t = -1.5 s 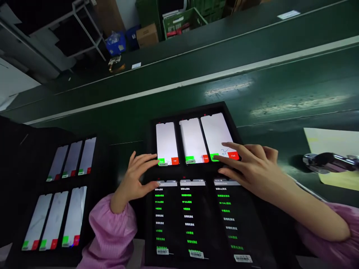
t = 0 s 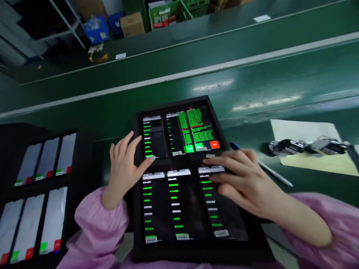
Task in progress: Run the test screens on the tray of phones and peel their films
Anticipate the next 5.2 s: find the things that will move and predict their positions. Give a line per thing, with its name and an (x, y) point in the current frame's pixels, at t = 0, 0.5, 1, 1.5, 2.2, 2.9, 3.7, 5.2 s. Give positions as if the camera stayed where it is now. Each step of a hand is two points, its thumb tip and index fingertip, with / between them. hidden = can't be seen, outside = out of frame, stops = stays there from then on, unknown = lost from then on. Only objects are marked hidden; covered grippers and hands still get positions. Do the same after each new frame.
left hand: (152, 155)/(142, 137) (146, 214)/(144, 194) (148, 147)/(147, 138) (140, 172)/(143, 157) (139, 253)/(149, 237) (134, 250)/(138, 234) (140, 226)/(149, 212) (144, 229)/(142, 209)
right hand: (217, 184)/(212, 180) (193, 209)/(189, 192) (182, 145)/(184, 132) (195, 149)/(196, 146) outside/(181, 242) outside/(256, 240) (195, 247)/(192, 214) (201, 225)/(197, 201)

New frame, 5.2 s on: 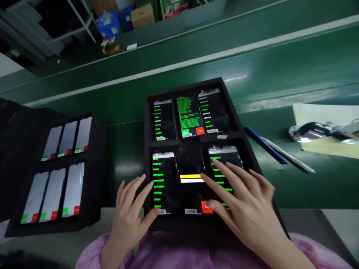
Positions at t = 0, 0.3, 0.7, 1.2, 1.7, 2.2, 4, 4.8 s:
left hand: (154, 203)/(152, 184) (159, 199)/(157, 180) (174, 193)/(172, 174) (194, 219)/(190, 199) (186, 149)/(184, 133) (188, 197)/(186, 179) (160, 208)/(157, 188) (163, 222)/(163, 197)
right hand: (212, 197)/(207, 177) (202, 221)/(197, 201) (244, 195)/(231, 182) (250, 188)/(235, 171) (258, 164)/(236, 152) (238, 197)/(229, 175) (250, 201)/(245, 184) (201, 197)/(198, 176)

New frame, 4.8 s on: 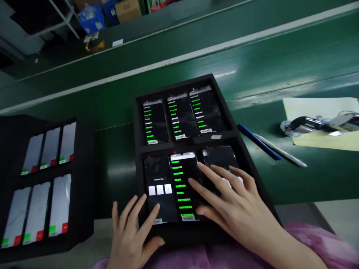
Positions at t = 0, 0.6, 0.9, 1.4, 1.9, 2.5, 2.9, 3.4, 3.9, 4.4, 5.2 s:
left hand: (160, 232)/(158, 205) (159, 230)/(158, 206) (160, 231)/(157, 206) (162, 231)/(158, 206) (172, 220)/(163, 187) (137, 161)/(141, 147) (139, 137)/(142, 126) (148, 133)/(155, 127) (139, 126)/(144, 115) (144, 135)/(145, 122) (148, 142)/(153, 127)
right hand: (198, 205)/(193, 181) (206, 224)/(200, 206) (205, 222)/(199, 205) (204, 224)/(199, 207) (206, 221)/(200, 206) (205, 219)/(201, 207) (210, 204)/(200, 179) (185, 144)/(185, 127) (224, 109)/(213, 102) (221, 126)/(217, 116) (219, 127)/(217, 118)

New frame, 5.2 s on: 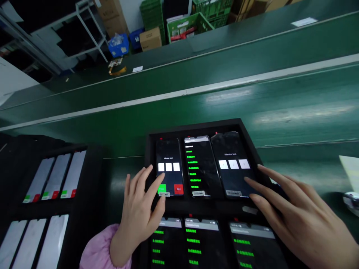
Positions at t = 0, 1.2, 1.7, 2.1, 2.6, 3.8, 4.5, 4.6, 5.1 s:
left hand: (157, 193)/(164, 175) (158, 194)/(167, 179) (157, 194)/(165, 180) (157, 191)/(165, 180) (162, 185)/(164, 168) (162, 187)/(163, 171) (189, 185)/(197, 173) (189, 184)/(198, 172) (192, 189)/(200, 177)
right hand: (252, 197)/(247, 179) (247, 181)/(241, 167) (266, 186)/(259, 171) (240, 184)/(236, 167) (248, 181)/(244, 166) (248, 192)/(241, 172) (253, 202)/(247, 185) (253, 203)/(246, 184) (253, 206)/(247, 185)

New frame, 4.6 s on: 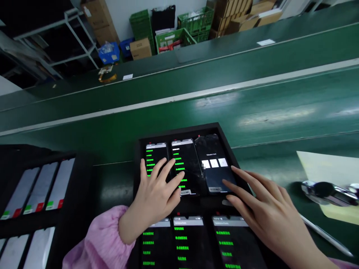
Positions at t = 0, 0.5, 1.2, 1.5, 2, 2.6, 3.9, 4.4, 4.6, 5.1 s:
left hand: (176, 184)/(184, 173) (179, 188)/(186, 177) (183, 194)/(189, 182) (183, 194)/(188, 183) (182, 193)/(189, 182) (179, 191)/(188, 183) outside outside outside outside
right hand: (229, 196)/(224, 180) (230, 199)/(225, 181) (228, 197)/(224, 180) (228, 196)/(224, 180) (227, 172)/(225, 160) outside/(273, 245) outside outside outside outside

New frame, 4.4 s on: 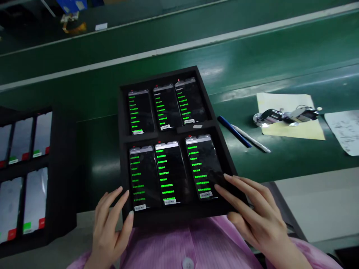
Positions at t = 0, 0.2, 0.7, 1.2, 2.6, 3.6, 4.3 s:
left hand: (127, 209)/(127, 192) (127, 208)/(127, 191) (125, 207)/(125, 189) (128, 203)/(128, 184) (137, 122)/(137, 109) (132, 135)/(132, 121) (123, 118)/(124, 105)
right hand: (225, 206)/(215, 185) (218, 189)/(212, 170) (188, 196)/(183, 177) (216, 185)/(202, 170) (201, 120)/(195, 113) (191, 121)/(181, 112) (196, 99)/(188, 93)

